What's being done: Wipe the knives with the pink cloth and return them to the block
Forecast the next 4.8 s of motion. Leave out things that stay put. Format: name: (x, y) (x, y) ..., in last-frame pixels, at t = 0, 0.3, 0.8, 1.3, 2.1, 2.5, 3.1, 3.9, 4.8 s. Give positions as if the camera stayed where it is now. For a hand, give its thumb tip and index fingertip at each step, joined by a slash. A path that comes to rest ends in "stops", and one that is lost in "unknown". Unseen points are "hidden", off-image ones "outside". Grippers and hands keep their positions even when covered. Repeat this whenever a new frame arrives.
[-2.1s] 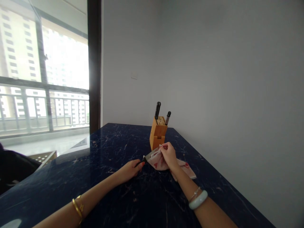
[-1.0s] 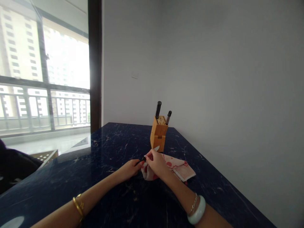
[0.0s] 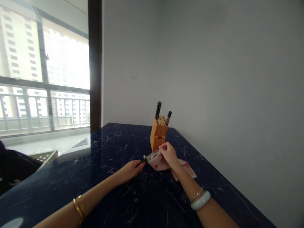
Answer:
black-handled kitchen knife: (149, 157) (149, 156) (148, 156) (148, 153) (146, 147) (146, 148) stops
left hand: (144, 163)/(141, 171) (145, 162)/(142, 170) (146, 165)/(143, 168) (146, 163)/(145, 166) (146, 161)/(146, 159) stops
right hand: (161, 147)/(161, 147) (160, 149)/(160, 149) (149, 156)/(147, 156) (149, 154)/(148, 155) (150, 151)/(149, 152) (148, 155)/(145, 154) (147, 155)/(144, 154) (149, 154)/(146, 151) (149, 154)/(147, 155)

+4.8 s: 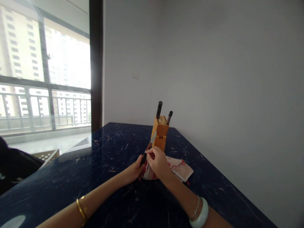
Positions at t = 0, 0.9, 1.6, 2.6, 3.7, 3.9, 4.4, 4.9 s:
black-handled kitchen knife: (149, 148) (149, 149) (149, 149) (144, 149) (148, 157) (148, 157) (149, 152) (148, 154)
left hand: (147, 163)/(147, 158) (147, 164)/(147, 160) (147, 163)/(148, 160) (145, 158)/(142, 159) (147, 164)/(144, 165) stops
right hand: (150, 154)/(148, 154) (150, 154)/(148, 155) (151, 155)/(150, 155) (156, 149)/(155, 148) (152, 153)/(153, 149) (152, 153)/(154, 151) (153, 151)/(151, 150) (154, 152)/(151, 151)

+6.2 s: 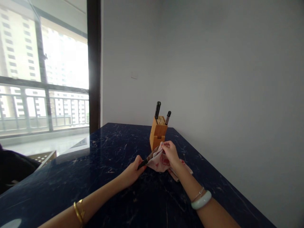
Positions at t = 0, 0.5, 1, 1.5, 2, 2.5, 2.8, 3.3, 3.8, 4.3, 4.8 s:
black-handled kitchen knife: (149, 157) (149, 156) (149, 156) (149, 155) (148, 156) (146, 152) (148, 155) (147, 154) (147, 151) (149, 151) (145, 149)
pink patterned cloth: (164, 163) (164, 164) (163, 164) (163, 164) (163, 164) (163, 164) (162, 165) (170, 166) stops
left hand: (145, 166)/(143, 165) (145, 165)/(142, 166) (145, 164)/(142, 165) (145, 163)/(142, 164) (144, 165)/(142, 165) (142, 161)/(139, 163) (145, 164)/(142, 165) (144, 163)/(141, 164) (144, 160)/(143, 162) (146, 162)/(146, 162) (145, 159)/(144, 159)
right hand: (162, 144)/(163, 144) (161, 145)/(162, 146) (160, 144)/(161, 145) (161, 145)/(161, 146) (160, 144)/(161, 145) (161, 144)/(161, 147) (158, 146)/(157, 147) (147, 157)/(146, 157) (148, 156)/(146, 156) (148, 156)/(147, 155) (149, 155)/(145, 153)

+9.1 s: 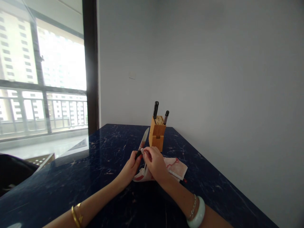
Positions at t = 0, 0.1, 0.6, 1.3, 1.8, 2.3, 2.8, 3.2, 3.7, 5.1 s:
left hand: (140, 156)/(142, 155) (141, 158)/(143, 156) (140, 160)/(143, 158) (141, 159)/(142, 159) (140, 160)/(142, 159) (141, 160)/(142, 160) (140, 159)/(141, 159) (140, 160)/(142, 160) (139, 154)/(137, 158) (129, 145)/(142, 147)
right hand: (146, 153)/(143, 152) (146, 153)/(143, 152) (146, 154)/(142, 153) (146, 156)/(142, 154) (145, 154)/(142, 154) (144, 154)/(142, 153) (145, 153)/(142, 154) (145, 154)/(142, 154) (142, 158)/(140, 157) (141, 162)/(138, 160)

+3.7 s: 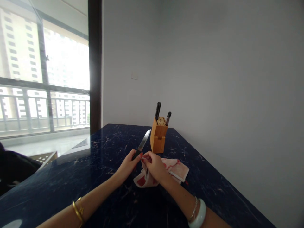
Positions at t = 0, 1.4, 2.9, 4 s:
black-handled kitchen knife: (141, 147) (140, 148) (127, 159) (136, 166)
pink patterned cloth: (167, 170) (165, 171) (163, 176) (171, 166)
left hand: (142, 154)/(140, 158) (132, 145)/(144, 147) (133, 154)/(129, 166) (141, 159)/(140, 169)
right hand: (144, 159)/(142, 158) (143, 162)/(140, 160) (143, 182)/(145, 175) (147, 167)/(149, 166)

